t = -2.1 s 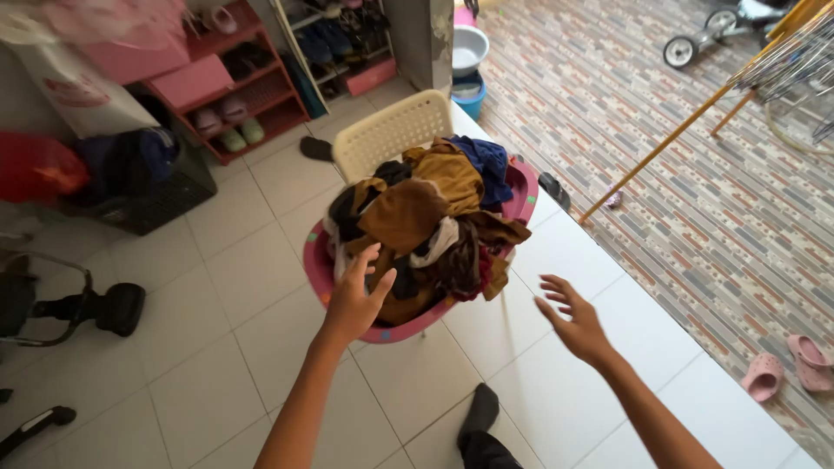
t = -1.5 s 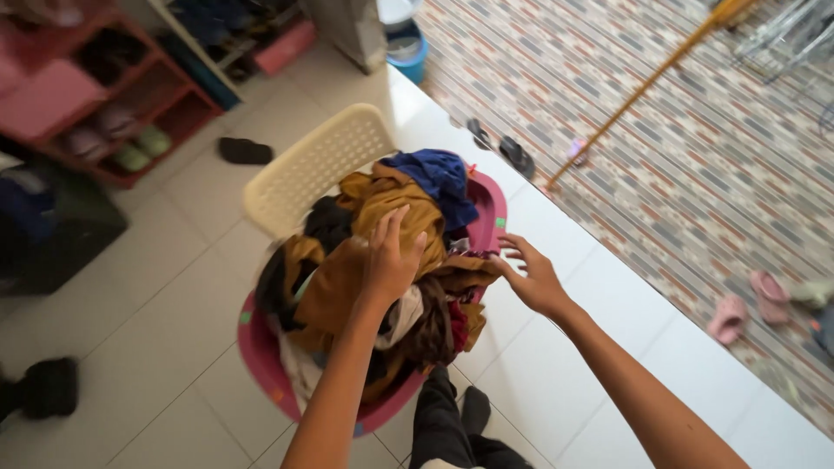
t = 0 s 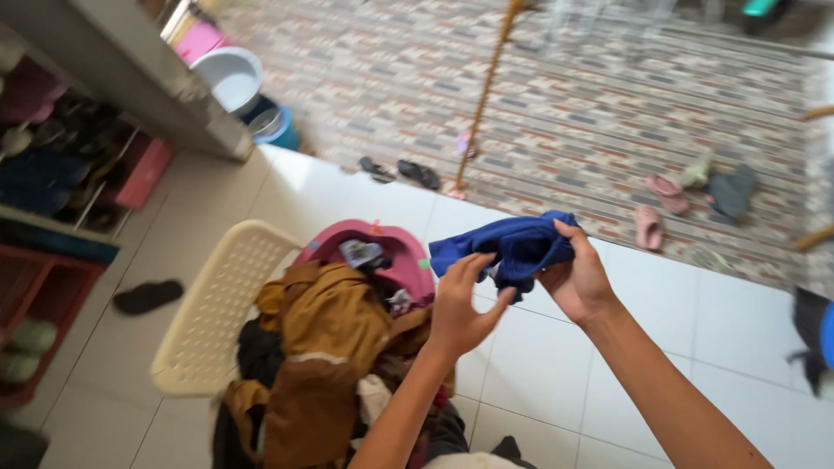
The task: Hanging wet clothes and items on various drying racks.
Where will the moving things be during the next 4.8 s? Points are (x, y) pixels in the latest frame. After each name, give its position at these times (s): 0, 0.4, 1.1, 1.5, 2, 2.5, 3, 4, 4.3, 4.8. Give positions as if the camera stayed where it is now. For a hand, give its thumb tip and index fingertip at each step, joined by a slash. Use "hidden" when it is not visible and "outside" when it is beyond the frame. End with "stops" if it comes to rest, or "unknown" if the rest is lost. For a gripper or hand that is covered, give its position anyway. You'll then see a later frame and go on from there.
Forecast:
navy blue shorts: (508, 248) (661, 291) (750, 348) (798, 277) outside outside outside (787, 261) (798, 249) (787, 232)
left hand: (505, 285)/(489, 255) (621, 273)/(618, 263) (747, 269)/(758, 253) (745, 218)/(758, 203) (830, 207)/outside outside outside outside/(805, 241) outside/(830, 220) (805, 206)/(794, 196)
right hand: (559, 223)/(538, 221) (722, 314)/(709, 289) outside outside outside outside outside outside outside outside

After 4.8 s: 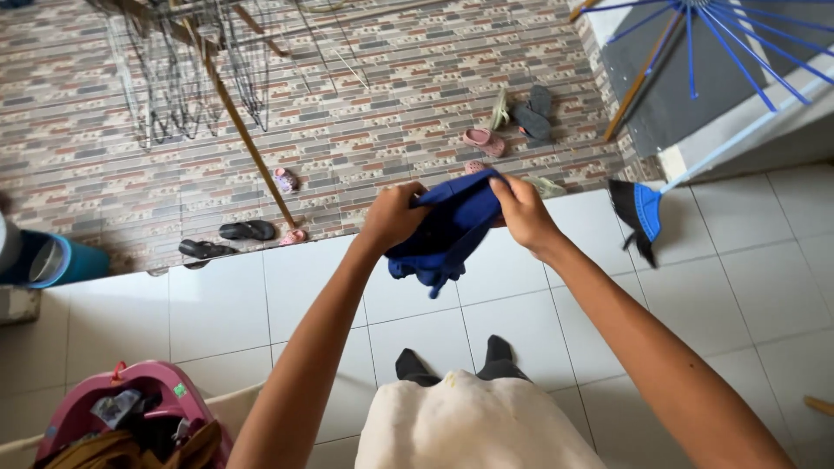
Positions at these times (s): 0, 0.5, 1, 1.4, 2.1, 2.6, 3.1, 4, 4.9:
navy blue shorts: (444, 232) (447, 168) (456, 214) (461, 259) (520, 230) (481, 244) (463, 226) (462, 226) (432, 298)
left hand: (431, 212)/(427, 201) (453, 242)/(384, 217) (441, 198)/(449, 202) (466, 210)/(476, 215) (502, 201)/(506, 210) (476, 224)/(465, 196) (371, 231)/(365, 217) (375, 238)/(375, 193) (365, 263)/(383, 237)
right hand: (491, 183)/(480, 193) (530, 111)/(488, 115) (541, 154)/(535, 149) (480, 250)/(474, 247) (522, 185)/(511, 186) (515, 201)/(516, 198) (538, 211)/(523, 200) (557, 183)/(532, 144) (485, 245)/(463, 239)

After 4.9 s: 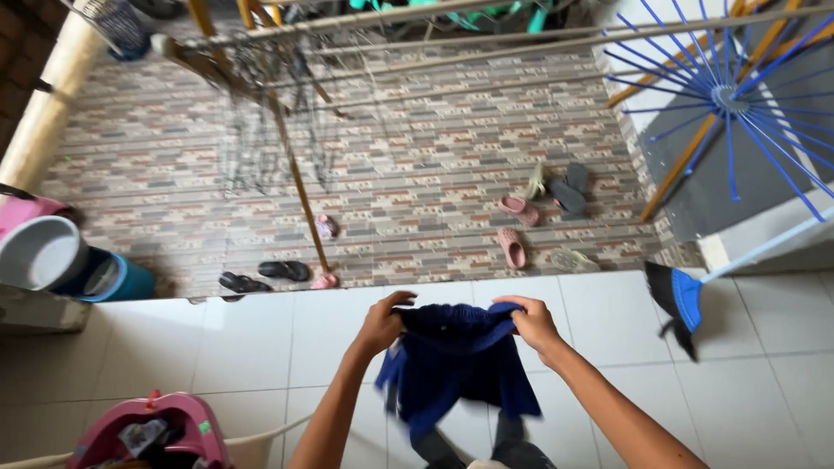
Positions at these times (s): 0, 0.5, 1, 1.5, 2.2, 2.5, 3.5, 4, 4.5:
navy blue shorts: (456, 362) (396, 232) (371, 217) (389, 186) (445, 269) (480, 313) (495, 372) (458, 422) (483, 428)
thin wire hanger: (375, 99) (375, 99) (375, 99) (404, 93) (518, 202) (546, 205) (643, 417) (568, 468) (488, 414)
left hand: (394, 318)/(414, 294) (387, 224)/(398, 210) (346, 201)/(353, 190) (364, 189)/(373, 178) (428, 241)/(442, 232) (455, 285)/(475, 271) (478, 332)/(451, 339) (454, 377)/(438, 369) (476, 404)/(475, 382)
right hand: (514, 314)/(492, 305) (410, 225)/(404, 203) (396, 87)/(409, 85) (404, 113)/(402, 128) (479, 244)/(489, 239) (494, 303)/(512, 280) (675, 466)/outside outside (533, 448)/(539, 456)

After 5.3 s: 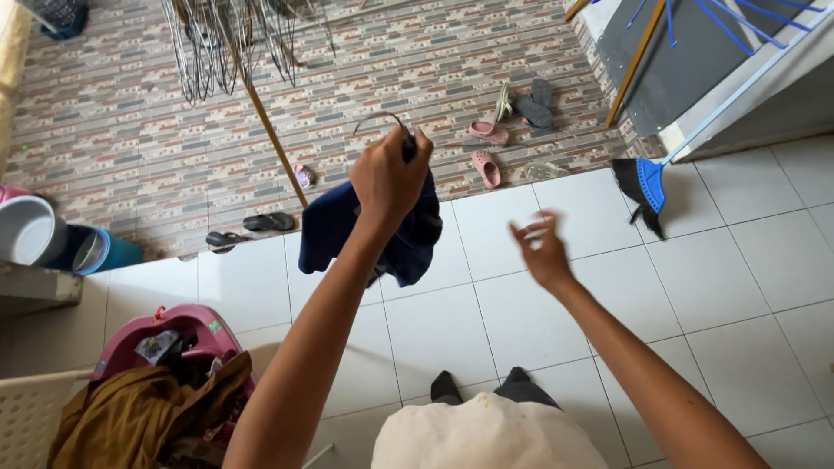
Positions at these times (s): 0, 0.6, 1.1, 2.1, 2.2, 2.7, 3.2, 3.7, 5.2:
navy blue shorts: (374, 232) (415, 233) (498, 247) (464, 253) (463, 253) (404, 235) (393, 243) (463, 226) (607, 207)
thin wire hanger: (404, 176) (388, 207) (496, 223) (480, 206) (478, 203) (448, 208) (444, 185) (558, 175) (616, 180)
left hand: (420, 133)/(406, 157) (390, 166)/(378, 190) (518, 199)/(503, 192) (460, 211)/(456, 208) (457, 209)/(449, 208) (474, 196)/(462, 193) (451, 153)/(428, 176) (571, 133)/(550, 151) (608, 179)/(609, 155)
right hand: (509, 229)/(535, 216) (516, 233)/(519, 230) (522, 210)/(544, 215) (514, 192)/(539, 189) (506, 201)/(530, 205) (499, 167)/(519, 197) (563, 177)/(554, 179) (514, 201)/(520, 198) (640, 156)/(623, 162)

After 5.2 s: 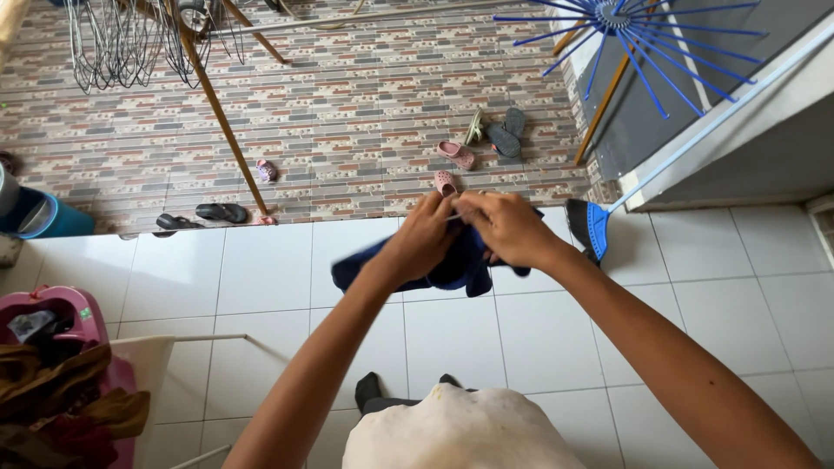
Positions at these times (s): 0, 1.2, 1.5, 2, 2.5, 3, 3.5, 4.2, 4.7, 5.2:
navy blue shorts: (437, 258) (327, 262) (334, 240) (369, 249) (399, 156) (433, 117) (442, 57) outside (456, 5) (456, 5)
thin wire hanger: (450, 232) (364, 218) (343, 216) (384, 206) (418, 135) (443, 81) (447, 11) outside outside hidden
left hand: (451, 228)/(456, 203) (337, 220)/(341, 208) (335, 212)/(339, 197) (361, 208)/(354, 212) (391, 131)/(376, 102) (423, 69)/(407, 53) outside outside outside (331, 50)/(329, 40)
right hand: (456, 212)/(453, 215) (381, 188)/(385, 184) (362, 200)/(371, 204) (399, 166)/(404, 191) (440, 126)/(446, 151) (451, 57)/(446, 86) outside outside outside (389, 40)/(391, 39)

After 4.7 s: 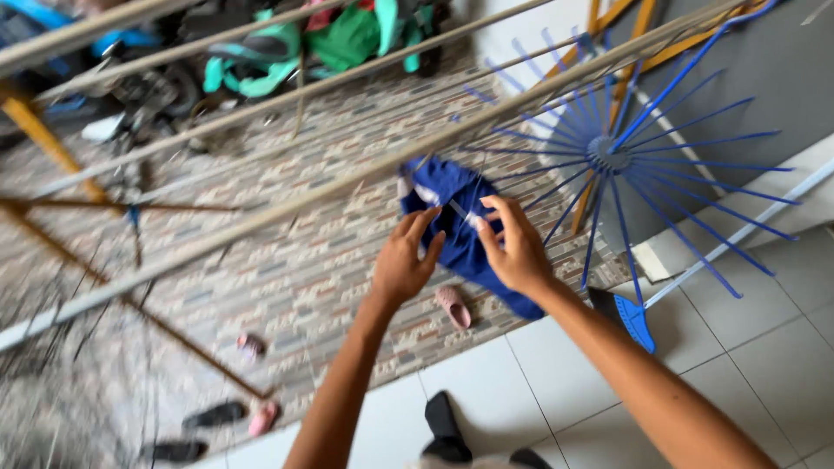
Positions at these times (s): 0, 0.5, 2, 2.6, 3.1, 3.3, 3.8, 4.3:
left hand: (443, 233)/(437, 203) outside/(338, 460) outside outside outside outside outside outside
right hand: (481, 222)/(487, 198) (427, 406)/(424, 387) outside outside outside outside outside outside

